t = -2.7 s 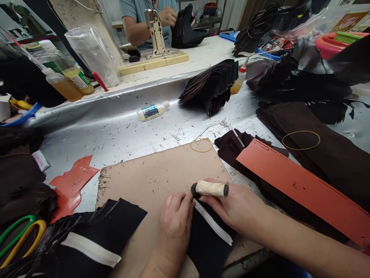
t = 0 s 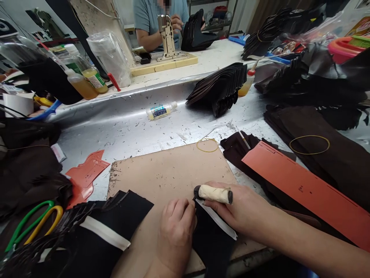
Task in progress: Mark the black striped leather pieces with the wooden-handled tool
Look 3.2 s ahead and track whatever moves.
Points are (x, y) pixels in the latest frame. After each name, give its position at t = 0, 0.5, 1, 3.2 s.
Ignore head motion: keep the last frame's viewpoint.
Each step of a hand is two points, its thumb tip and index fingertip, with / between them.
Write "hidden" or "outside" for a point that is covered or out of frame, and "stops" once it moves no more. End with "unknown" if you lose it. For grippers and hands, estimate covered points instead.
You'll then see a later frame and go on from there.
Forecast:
small hammer with wooden handle and tape-wrapped head: hidden (220, 197) (215, 197) (220, 158)
black leather piece with white stripe: (214, 238) (212, 239) (213, 241) (219, 232)
left hand: (191, 208)/(196, 206) (191, 208)/(196, 207) (190, 217)/(195, 211) (186, 208)/(188, 198)

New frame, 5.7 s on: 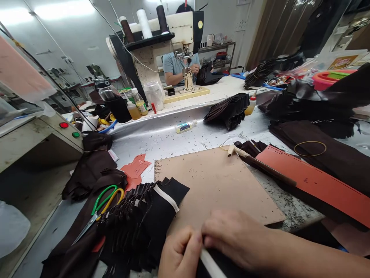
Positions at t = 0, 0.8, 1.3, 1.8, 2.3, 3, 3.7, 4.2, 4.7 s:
black leather piece with white stripe: (219, 264) (234, 230) (243, 250) (243, 253) (244, 266) (237, 262) (241, 258) (203, 243) (165, 224)
stack of black striped leather pieces: (139, 224) (139, 224) (139, 224) (139, 224) (139, 224) (139, 224) (139, 224) (139, 224) (143, 238)
left hand: (196, 225)/(190, 254) (209, 228)/(209, 215) (216, 223)/(215, 216) (210, 226)/(203, 213) (220, 236)/(222, 228) (209, 224)/(214, 231) (213, 240)/(212, 256) (176, 233)/(175, 218) (103, 244)/(105, 253)
right hand: (207, 237)/(207, 243) (222, 203)/(212, 203) (227, 215)/(220, 222) (224, 217)/(225, 224) (224, 231)/(221, 240) (218, 223)/(219, 235) (223, 213)/(218, 223) (196, 228)/(191, 217) (156, 219)/(160, 198)

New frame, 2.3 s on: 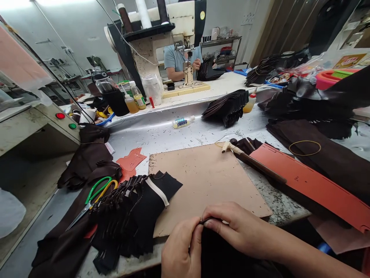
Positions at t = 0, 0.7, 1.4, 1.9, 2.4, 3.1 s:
black leather piece with white stripe: (223, 255) (216, 250) (219, 247) (182, 236) (149, 218) hidden
stack of black striped leather pieces: (133, 216) (133, 216) (133, 216) (133, 216) (126, 232) (176, 180)
left hand: (200, 226)/(204, 219) (191, 215)/(196, 222) (194, 230)/(193, 245) (160, 222)/(160, 209) (91, 232)/(94, 241) (160, 186)/(164, 180)
right hand: (205, 222)/(202, 231) (200, 215)/(201, 226) (204, 205)/(201, 214) (179, 219)/(177, 209) (143, 210)/(150, 190) (186, 188)/(187, 169)

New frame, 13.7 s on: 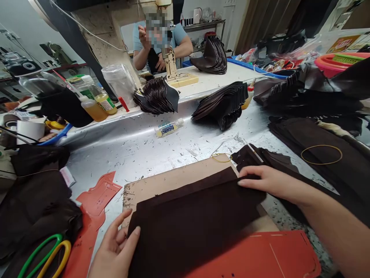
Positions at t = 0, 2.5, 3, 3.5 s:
long dark brown leather panel: (194, 228) (191, 210) stops
long dark brown leather panel: hidden (325, 196) (268, 213) (199, 234)
left hand: (143, 228)/(132, 214) (256, 236)/(264, 227) unknown

